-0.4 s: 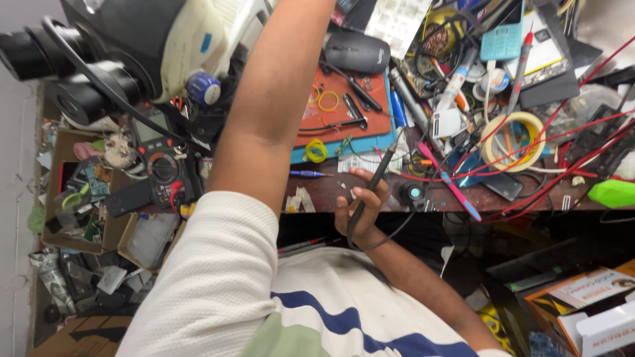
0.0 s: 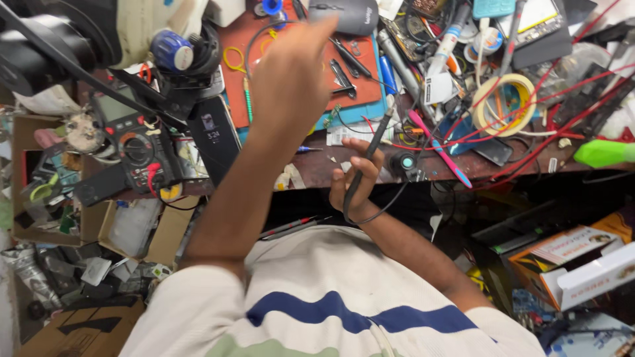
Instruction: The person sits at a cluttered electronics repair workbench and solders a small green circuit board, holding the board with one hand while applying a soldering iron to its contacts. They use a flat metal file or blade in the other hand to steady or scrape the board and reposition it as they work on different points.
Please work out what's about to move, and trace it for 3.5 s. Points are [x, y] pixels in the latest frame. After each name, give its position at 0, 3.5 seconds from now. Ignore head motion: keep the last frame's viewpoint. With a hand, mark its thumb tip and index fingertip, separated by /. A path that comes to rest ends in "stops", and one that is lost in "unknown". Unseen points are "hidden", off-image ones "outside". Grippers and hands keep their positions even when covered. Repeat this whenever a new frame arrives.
left hand: [312, 71]/[327, 45] [310, 219]/[312, 218]
right hand: [336, 168]/[355, 155] [410, 130]/[421, 104]

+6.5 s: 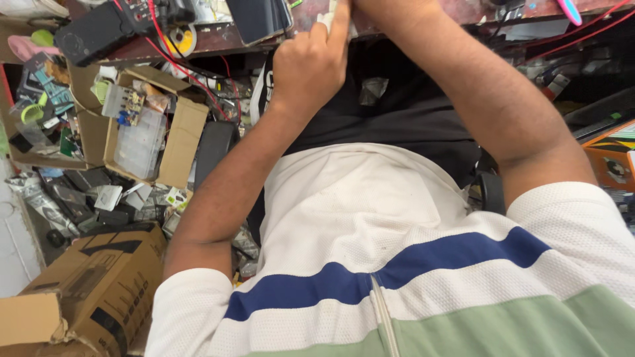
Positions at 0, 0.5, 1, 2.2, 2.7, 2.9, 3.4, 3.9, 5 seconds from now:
flat metal tweezers: hidden hidden outside outside [364, 3] outside outside outside outside
left hand: [351, 22]/outside outside [354, 2]/outside outside outside outside outside [403, 5]/[400, 1] [407, 0]/outside

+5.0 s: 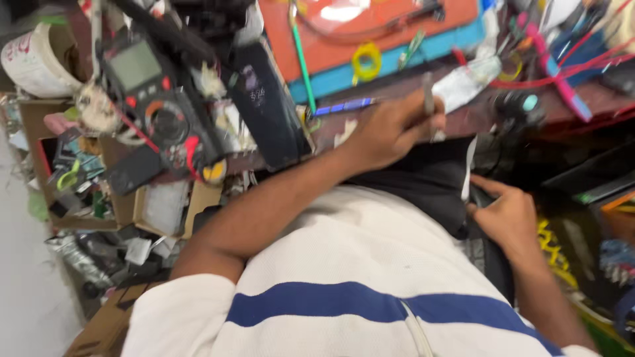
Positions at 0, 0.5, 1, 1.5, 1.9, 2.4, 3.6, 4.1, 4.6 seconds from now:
flat metal tweezers: [429, 104] [376, 71] [364, 1] outside outside [398, 7] outside outside outside
small green circuit board: [412, 50] [412, 50] [412, 50] [419, 51] [434, 29] [428, 42] hidden [432, 38] [432, 38]
left hand: [439, 123]/[439, 113] [401, 84]/[406, 70] outside outside outside [381, 11]/outside [388, 9]/outside [403, 21]/outside [394, 23]/outside
right hand: [470, 211]/[473, 179] [466, 196]/[482, 170] [424, 69]/[417, 46] [435, 65]/[432, 48] [454, 57]/[457, 30] [451, 66]/[456, 37] [429, 57]/[434, 50] [442, 52]/[438, 50] [442, 60]/[446, 66]

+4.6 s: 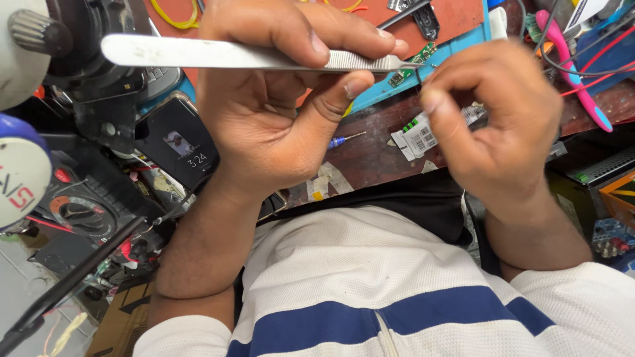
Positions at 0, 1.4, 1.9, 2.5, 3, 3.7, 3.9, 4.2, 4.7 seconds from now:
flat metal tweezers: [258, 57] [327, 35] [337, 33] [342, 38] [346, 43] hidden hidden hidden hidden
small green circuit board: [413, 64] [413, 64] [403, 73] hidden hidden hidden hidden hidden hidden
left hand: [364, 77]/[311, 54] [353, 46]/[319, 10] [315, 28]/[303, 36] [325, 39]/[302, 36] [297, 29]/[299, 35] [298, 57]/[315, 58] [296, 66]/[310, 67] [280, 57]/[289, 63] [283, 58]/[286, 68]
right hand: [431, 90]/[437, 97] [465, 84]/[464, 70] [442, 92]/[436, 70] unknown

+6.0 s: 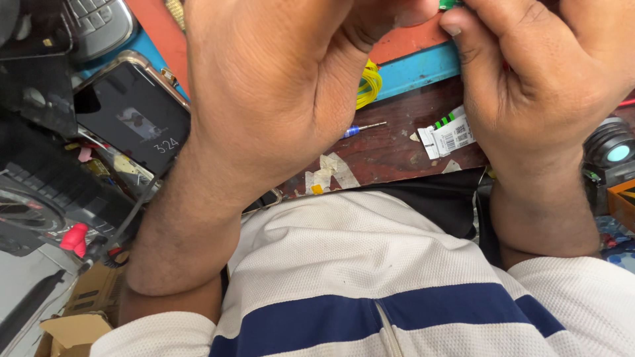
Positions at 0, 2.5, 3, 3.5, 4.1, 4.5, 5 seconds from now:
black soldering iron: hidden hidden hidden hidden hidden [585, 186] [561, 143]
flat metal tweezers: hidden outside outside outside outside [327, 84] [343, 101]
left hand: [385, 24]/[398, 23] outside outside outside [384, 2]/outside [382, 22]/[387, 8] [384, 29]/[399, 10]

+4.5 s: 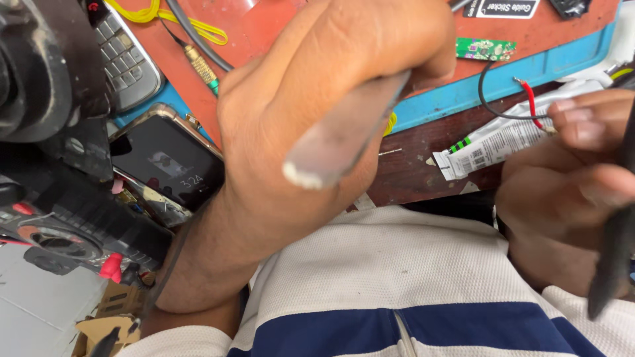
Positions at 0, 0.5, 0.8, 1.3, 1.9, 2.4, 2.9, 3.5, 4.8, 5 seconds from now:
black soldering iron: [620, 218] [592, 165] [569, 180] hidden hidden hidden hidden [569, 150] [515, 178] [518, 173]
flat metal tweezers: [347, 129] [363, 146] [348, 110] [336, 71] [338, 20] [324, 17] [359, 8] [360, 59] [337, 139] [325, 132]
left hand: [400, 67]/[405, 60] [402, 73]/[418, 64] [398, 61]/[414, 52] [400, 37]/[401, 46] [395, 16]/[394, 14] [384, 10]/outside [410, 10]/[408, 8] [413, 27]/[410, 28] [407, 49]/[411, 35] [397, 53]/[405, 40]
right hand: [611, 188]/[579, 138] [566, 147]/[611, 123] [534, 148]/[606, 136] outside [628, 172]/outside [618, 161]/outside [564, 118]/[622, 77] [513, 101]/[571, 72] [461, 120]/[511, 126] [469, 120]/[516, 125]

